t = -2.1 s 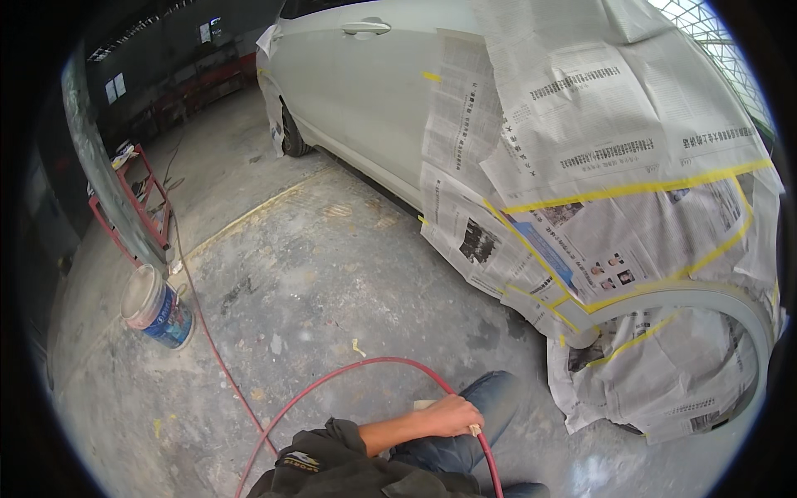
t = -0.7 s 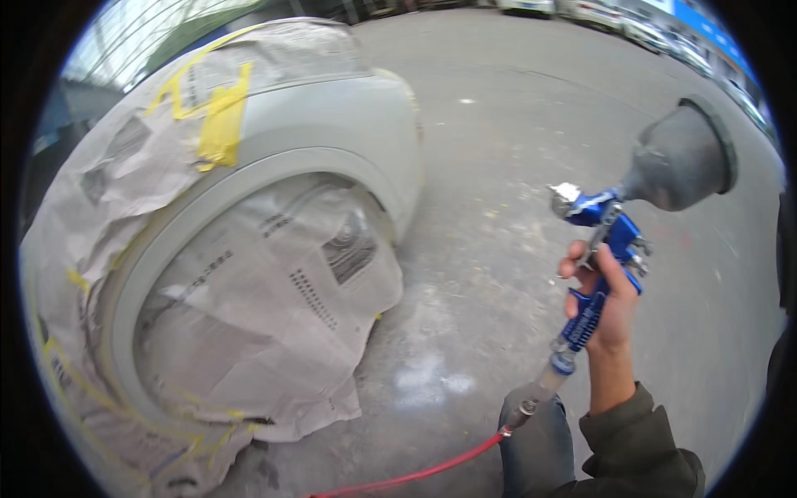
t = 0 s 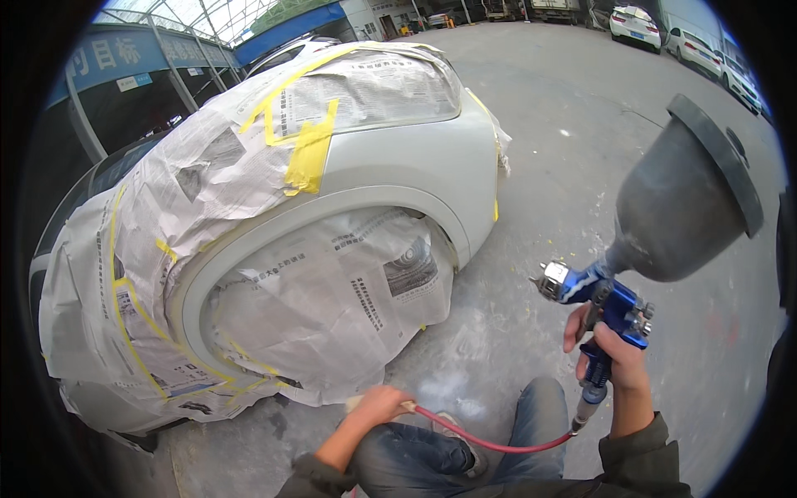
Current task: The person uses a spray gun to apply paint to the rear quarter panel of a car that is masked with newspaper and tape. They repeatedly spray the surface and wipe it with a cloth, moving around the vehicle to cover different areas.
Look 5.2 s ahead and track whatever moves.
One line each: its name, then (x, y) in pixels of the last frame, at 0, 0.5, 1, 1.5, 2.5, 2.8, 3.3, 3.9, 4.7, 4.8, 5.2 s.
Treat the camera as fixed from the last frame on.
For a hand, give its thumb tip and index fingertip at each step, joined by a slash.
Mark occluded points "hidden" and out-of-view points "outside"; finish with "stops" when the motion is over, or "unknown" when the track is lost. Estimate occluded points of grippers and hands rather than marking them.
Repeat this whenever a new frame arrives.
blue spray gun with grey cup: (610, 296) (608, 240) (608, 193) (599, 238) (567, 282) (560, 307) (607, 307) (613, 310) (601, 306) (604, 308) (633, 298)
red air hose: (479, 442) (505, 423) (497, 418) (485, 425) (460, 443) (452, 456) (467, 455) (481, 452) (492, 447) (489, 444) (496, 449)
small beige cloth: (354, 403) (395, 389) (384, 395) (375, 400) (355, 406) (356, 408) (371, 408) (377, 410) (387, 404) (390, 401) (395, 394)
left hand: (411, 411)/(413, 403) (438, 403)/(439, 393) (431, 403)/(431, 395) (427, 411)/(428, 400) (398, 423)/(398, 417) (393, 428)/(394, 421) (399, 426)/(402, 419) (409, 426)/(410, 419) (420, 417)/(422, 411) (422, 416)/(425, 409) (427, 409)/(431, 401)
right hand: (598, 323)/(580, 306) (612, 262)/(588, 266) (610, 213)/(583, 224) (604, 253)/(580, 256) (562, 292)/(553, 295) (559, 316)/(546, 320) (604, 319)/(583, 326) (607, 328)/(587, 333) (600, 327)/(579, 332) (599, 329)/(579, 334) (626, 317)/(611, 319)

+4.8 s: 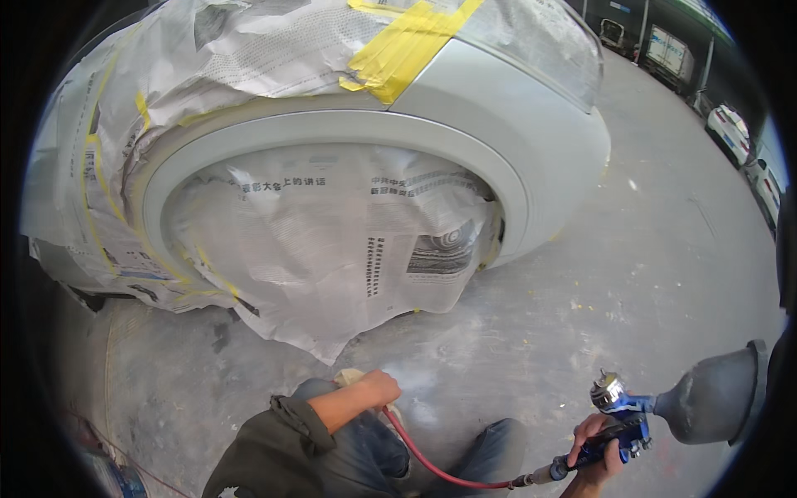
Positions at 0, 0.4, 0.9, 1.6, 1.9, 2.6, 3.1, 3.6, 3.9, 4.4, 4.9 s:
blue spray gun with grey cup: (633, 418) (658, 419) (621, 473) (604, 493) (601, 497) (641, 496) (703, 420) (674, 447) (634, 446) (619, 437) (622, 442)
red air hose: (430, 467) (434, 474) (426, 476) (412, 449) (414, 451) (425, 465) (428, 460) (418, 470) (410, 461) (410, 458) (414, 455)
small beige cloth: (349, 377) (357, 372) (360, 374) (364, 366) (364, 364) (362, 365) (361, 365) (360, 369) (356, 368) (356, 368) (364, 370)
left hand: (375, 408)/(381, 401) (383, 403)/(391, 395) (386, 412)/(393, 400) (387, 407)/(394, 399) (389, 405)/(395, 397) (392, 407)/(400, 400) (391, 404)/(398, 396) (385, 410)/(393, 403) stops
right hand: (618, 438)/(593, 427) (642, 434)/(626, 426) (602, 489)/(589, 468) outside/(586, 478) outside/(589, 475) outside/(626, 465) (687, 443)/(670, 428) (658, 463)/(642, 452) (618, 462)/(609, 447) (604, 452)/(592, 444) (606, 454)/(597, 445)

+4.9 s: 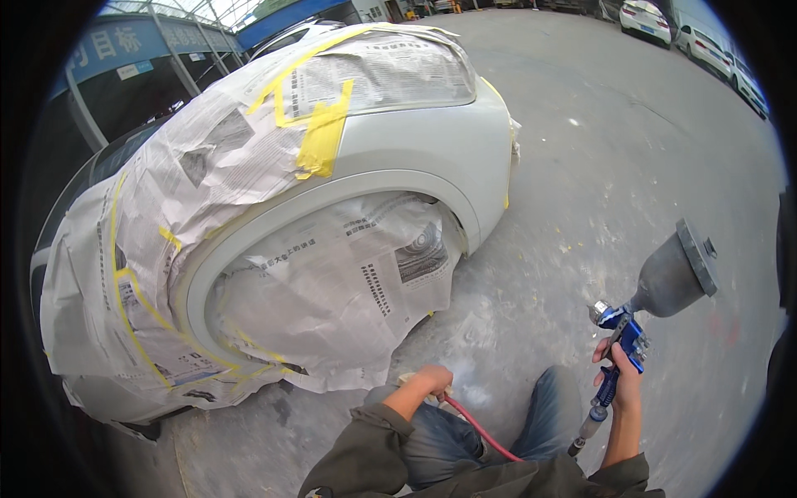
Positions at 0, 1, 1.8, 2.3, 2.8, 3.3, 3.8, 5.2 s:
blue spray gun with grey cup: (628, 327) (645, 289) (646, 296) (651, 288) (633, 312) (651, 289) (645, 177) (561, 252)
red air hose: (479, 431) (365, 467) (491, 404) (487, 418) (487, 421) (501, 440) (501, 418) (454, 418)
small beige cloth: (407, 377) (429, 363) (428, 368) (421, 373) (421, 374) (412, 377) (398, 380) hidden
left hand: (437, 402)/(442, 390) (454, 381)/(458, 373) (451, 392)/(459, 383) (447, 396)/(455, 385) (448, 399)/(455, 387) (441, 397)/(446, 389) (441, 396)/(441, 388) (390, 404)/(386, 399)
right hand: (617, 344)/(608, 341) (628, 321)/(610, 320) (635, 329)/(604, 316) (647, 314)/(624, 322) (629, 339)/(604, 344) (645, 309)/(621, 311) (643, 188)/(627, 193) (557, 259)/(550, 261)

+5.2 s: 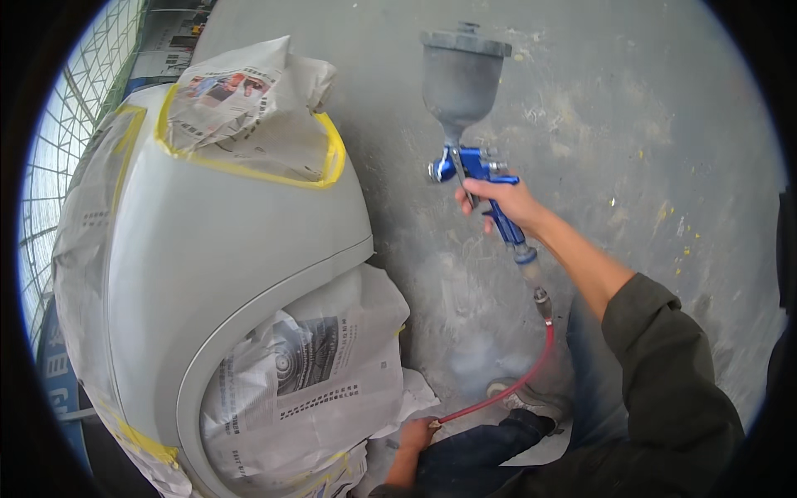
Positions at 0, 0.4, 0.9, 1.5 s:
blue spray gun with grey cup: (466, 162) (465, 183) (461, 255) (396, 261)
red air hose: (513, 387) (501, 395) (489, 426) (496, 405)
left hand: (441, 427)/(437, 421) (430, 431)/(426, 424) (415, 445)/(413, 438) (419, 429)/(415, 422)
right hand: (467, 185)/(461, 189) (467, 206)/(462, 205) (463, 283)/(457, 283) (399, 319)/(395, 304)

